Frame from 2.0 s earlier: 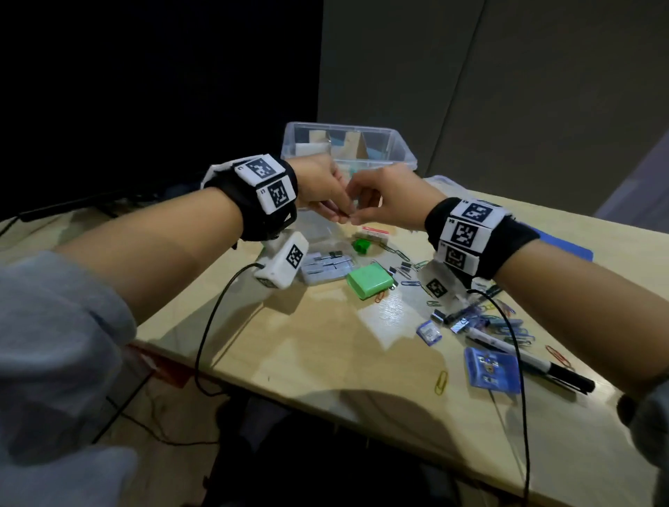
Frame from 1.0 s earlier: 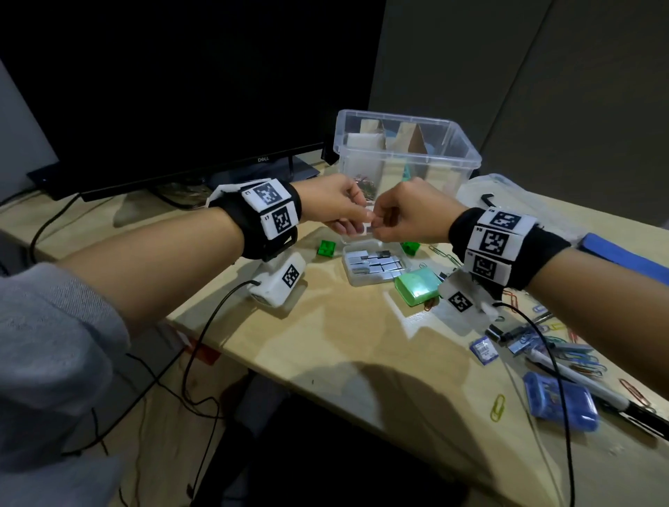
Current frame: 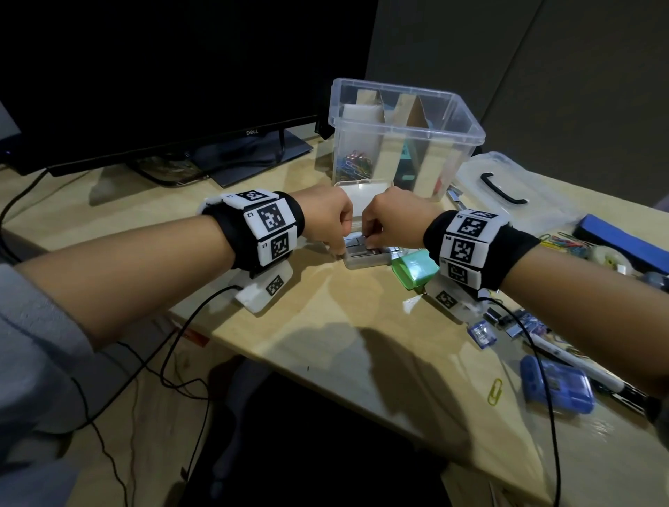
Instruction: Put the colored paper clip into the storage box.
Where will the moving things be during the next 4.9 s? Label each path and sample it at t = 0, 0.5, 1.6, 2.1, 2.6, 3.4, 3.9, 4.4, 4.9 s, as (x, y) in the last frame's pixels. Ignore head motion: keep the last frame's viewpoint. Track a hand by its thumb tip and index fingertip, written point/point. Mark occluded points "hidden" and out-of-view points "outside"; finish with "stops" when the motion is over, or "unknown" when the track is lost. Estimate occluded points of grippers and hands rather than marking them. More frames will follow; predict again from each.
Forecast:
left hand: (344, 252)/(345, 235) (345, 251)/(345, 235) (436, 277)/(437, 251) (446, 260)/(443, 252) (450, 261)/(447, 261) (469, 247)/(475, 242) (468, 245)/(477, 235) (463, 232)/(462, 224) (447, 259)/(441, 242)
right hand: (365, 238)/(365, 233) (371, 236)/(372, 235) (452, 259)/(441, 238) (460, 256)/(456, 249) (507, 241)/(494, 239) (485, 262)/(490, 255) (492, 230)/(491, 230) (488, 225)/(490, 229) (493, 224)/(493, 230)

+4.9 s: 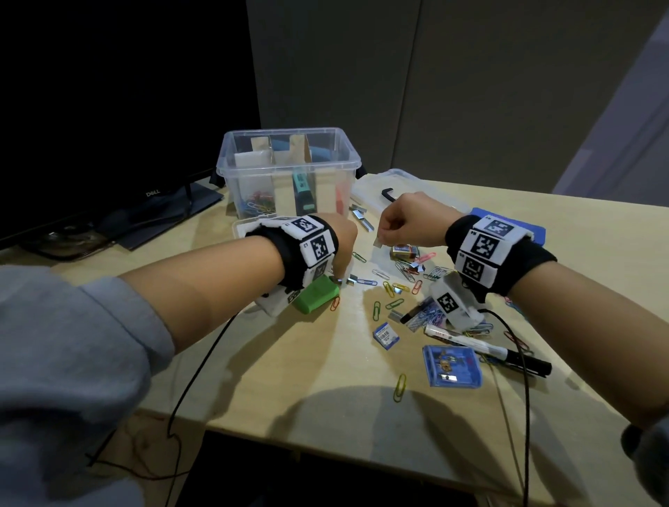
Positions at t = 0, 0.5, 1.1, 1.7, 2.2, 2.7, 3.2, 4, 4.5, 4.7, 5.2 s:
silver staple strip: (377, 243) (377, 236) (314, 213) (251, 217) (246, 227) (255, 230) (282, 260) (278, 267) (281, 265) (280, 269) (272, 264)
left hand: (349, 274)/(336, 260) (362, 261)/(359, 251) (309, 227)/(304, 213) (250, 229)/(243, 218) (246, 233)/(238, 215) (252, 228)/(242, 210) (241, 273)/(275, 272) (235, 283)/(272, 274) (233, 284)/(273, 274) (231, 285)/(270, 276) (229, 291)/(270, 277)
right hand: (379, 235)/(382, 239) (382, 229)/(382, 235) (318, 208)/(319, 215) (252, 219)/(264, 229) (245, 231)/(241, 217) (252, 228)/(257, 221) (279, 257)/(281, 254) (277, 264)/(278, 261) (276, 258)/(279, 255) (272, 255)/(279, 261) (285, 259)/(285, 264)

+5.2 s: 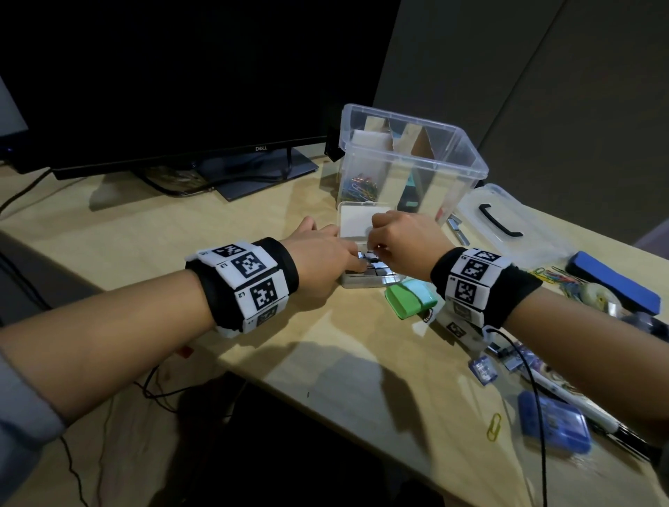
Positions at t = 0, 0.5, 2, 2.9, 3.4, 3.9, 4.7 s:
left hand: (330, 272)/(367, 268) (332, 269)/(365, 268) (338, 274)/(375, 260) (346, 275)/(370, 260) (348, 276)/(371, 260) (354, 281)/(389, 262) (397, 261)/(419, 248)
right hand: (385, 254)/(383, 259) (371, 248)/(376, 251) (384, 243)/(383, 249) (383, 249)/(374, 255) (391, 249)/(381, 248) (437, 251)/(431, 255) (502, 279)/(498, 280)

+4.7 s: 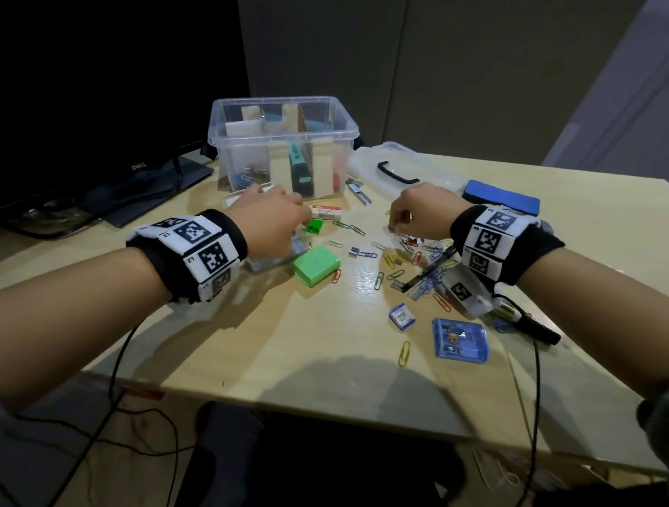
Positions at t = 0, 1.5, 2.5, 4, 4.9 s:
short silver staple strip: (354, 252) hidden (311, 211) (278, 238) hidden
left hand: (290, 235)/(312, 218) (357, 227)/(362, 223) (305, 208)/(312, 201) (252, 264)/(262, 259) (248, 255)/(250, 259)
right hand: (396, 224)/(395, 226) (392, 220)/(393, 219) (313, 209)/(314, 204) (283, 234)/(277, 230) (298, 214)/(296, 217)

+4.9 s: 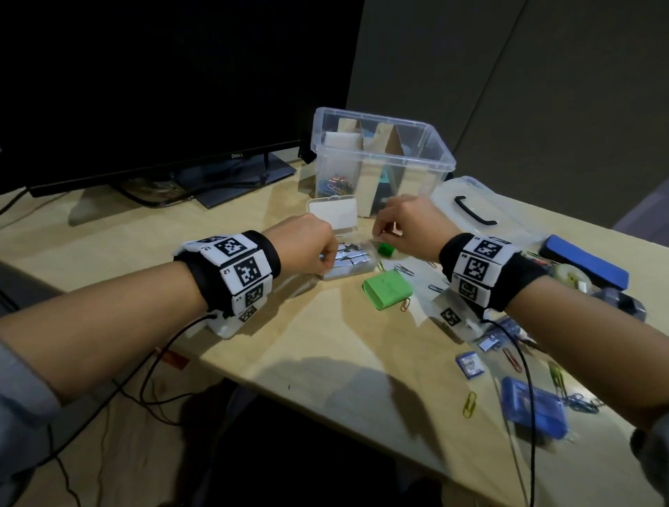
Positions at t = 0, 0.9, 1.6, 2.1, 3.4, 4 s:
left hand: (327, 264)/(327, 268) (461, 330)/(466, 316) (451, 292)/(454, 282) (443, 277)/(443, 271) (372, 210)/(365, 202) (363, 221)/(353, 212)
right hand: (380, 234)/(377, 236) (490, 337)/(479, 316) (481, 310)/(474, 294) (465, 294)/(471, 287) (377, 200)/(372, 208) (361, 227)/(356, 222)

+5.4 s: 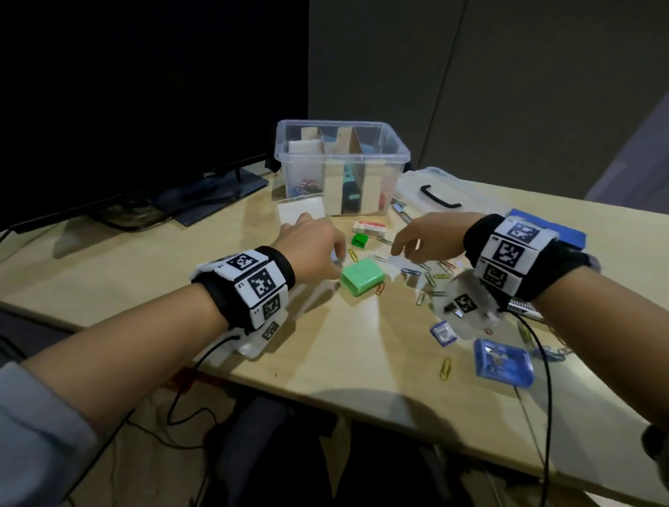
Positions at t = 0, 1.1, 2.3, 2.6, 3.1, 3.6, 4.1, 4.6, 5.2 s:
silver staple strip: hidden (424, 291) (424, 291) (424, 291) (414, 256) (404, 220) (369, 210) (359, 218) (368, 234)
left hand: (343, 267)/(344, 256) (440, 266)/(444, 275) (461, 223)/(452, 226) (446, 279)/(420, 272) (437, 261)/(428, 253) (408, 229)/(405, 218) (370, 220)/(373, 212) (361, 227)/(366, 220) (366, 245)/(369, 229)
right hand: (413, 250)/(391, 251) (486, 228)/(460, 216) (468, 222)/(462, 224) (463, 222)/(458, 221) (457, 230)/(451, 226) (444, 232)/(438, 233) (415, 210)/(418, 209) (403, 220)/(401, 212) (423, 232)/(416, 237)

